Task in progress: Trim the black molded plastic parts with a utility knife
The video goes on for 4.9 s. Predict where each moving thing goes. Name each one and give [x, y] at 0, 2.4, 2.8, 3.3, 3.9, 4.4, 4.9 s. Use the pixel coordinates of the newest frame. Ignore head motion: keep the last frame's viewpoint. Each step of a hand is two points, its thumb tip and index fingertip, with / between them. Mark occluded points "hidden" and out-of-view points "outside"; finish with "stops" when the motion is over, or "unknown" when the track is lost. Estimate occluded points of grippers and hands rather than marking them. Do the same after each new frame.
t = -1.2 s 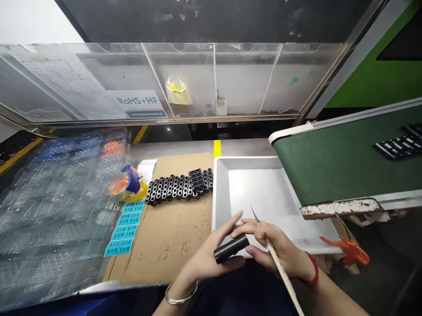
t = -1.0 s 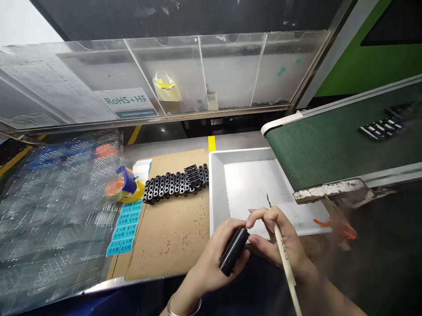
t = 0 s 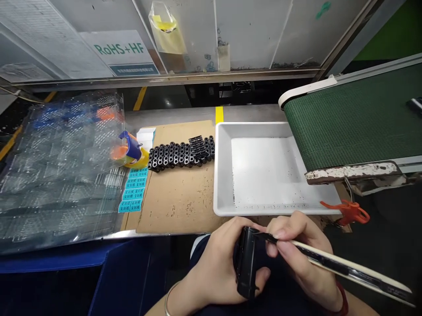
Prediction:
cream utility knife: [333, 263] [322, 251] [314, 239] [290, 196] [291, 199] [300, 212] [319, 210]
black molded plastic part: [247, 262] hidden [240, 233] [208, 216] [195, 211] [213, 219] [238, 220]
right hand: [276, 237]/[281, 244] [282, 226]/[287, 229] [281, 225]/[284, 229] [262, 181]/[261, 184] [258, 187]/[255, 185] [265, 204]/[263, 212] [294, 185]/[282, 191]

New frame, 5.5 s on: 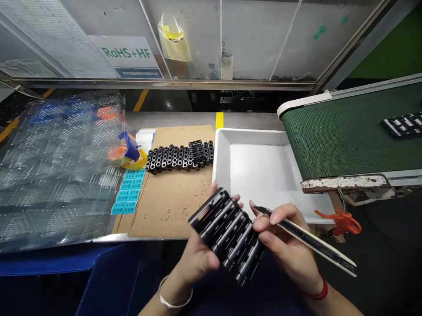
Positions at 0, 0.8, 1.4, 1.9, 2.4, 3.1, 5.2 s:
cream utility knife: [306, 239] [282, 222] [281, 222] [284, 225] [301, 247] [286, 269] [357, 169]
black molded plastic part: [228, 235] [230, 227] [236, 231] [236, 234] [220, 222] [220, 226] hidden
left hand: [212, 262]/[209, 186] [214, 204]/[257, 209] [219, 209]/[264, 238] [223, 209]/[268, 236] [201, 211]/[239, 209] [204, 230]/[227, 203] unknown
right hand: [265, 232]/[275, 222] [258, 214]/[264, 233] [255, 217]/[259, 237] [256, 220]/[258, 238] [273, 231]/[263, 233] [256, 251]/[249, 254] [361, 143]/[363, 141]

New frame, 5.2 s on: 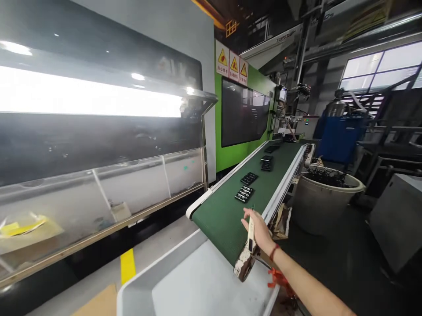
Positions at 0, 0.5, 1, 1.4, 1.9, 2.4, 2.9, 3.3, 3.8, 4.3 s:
cream utility knife: [251, 234] [240, 206] outside outside outside outside outside outside outside outside
black molded plastic part: [244, 194] [238, 194] outside outside outside outside outside outside outside outside
right hand: [239, 218]/[240, 214] [233, 196]/[234, 194] outside outside outside outside outside outside outside outside

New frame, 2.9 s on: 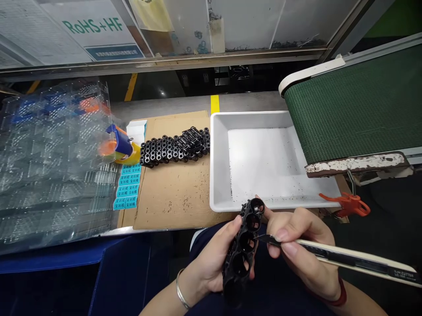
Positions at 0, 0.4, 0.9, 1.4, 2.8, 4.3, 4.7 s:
cream utility knife: [343, 257] [339, 249] [341, 255] [331, 234] [313, 276] [284, 253] [291, 258]
black molded plastic part: [243, 252] [243, 252] [245, 252] [247, 244] [234, 250] [214, 219] [217, 222]
left hand: [243, 212]/[254, 229] [246, 214]/[252, 230] [241, 214]/[253, 230] [249, 217]/[262, 270] [256, 256]/[258, 221] [230, 216]/[218, 196] [236, 220]/[223, 199]
right hand: [287, 239]/[283, 245] [293, 238]/[291, 244] [289, 235]/[288, 244] [289, 253]/[293, 270] [267, 248]/[271, 263] [243, 223]/[235, 220] [247, 224]/[237, 225]

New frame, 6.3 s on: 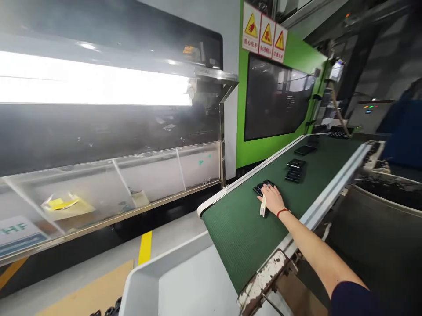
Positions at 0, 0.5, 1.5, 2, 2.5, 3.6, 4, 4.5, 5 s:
cream utility knife: [263, 204] outside hidden hidden hidden hidden hidden hidden hidden
black molded plastic part: [264, 188] outside hidden hidden hidden hidden hidden hidden hidden
right hand: [256, 193]/[257, 188] outside unknown

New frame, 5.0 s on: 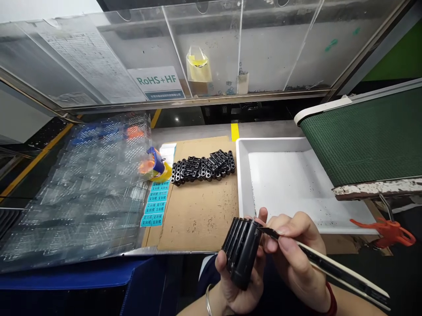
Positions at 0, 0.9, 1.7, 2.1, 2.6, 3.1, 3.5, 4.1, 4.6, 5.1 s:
cream utility knife: [326, 266] [322, 263] [314, 228] [292, 228] [283, 228] [288, 228] [285, 230] [286, 231] [284, 229] [292, 283]
black molded plastic part: [241, 251] [241, 249] [227, 242] [239, 243] [244, 246] [245, 252] [245, 248] [246, 251] [240, 243] [222, 243]
left hand: [218, 251]/[255, 227] [214, 246]/[252, 229] [198, 224]/[245, 207] [217, 218]/[260, 216] [222, 221]/[266, 224] [224, 220]/[270, 225] [224, 220]/[266, 221] [225, 222]/[267, 223] [219, 222]/[259, 222] [200, 242]/[257, 248]
right hand: [280, 234]/[283, 240] [281, 236]/[284, 241] [287, 221]/[284, 228] [269, 225]/[273, 240] [259, 232]/[268, 248] [262, 234]/[271, 252] [261, 233]/[269, 249] [261, 235]/[271, 254] [266, 225]/[273, 244] [267, 269]/[255, 261]

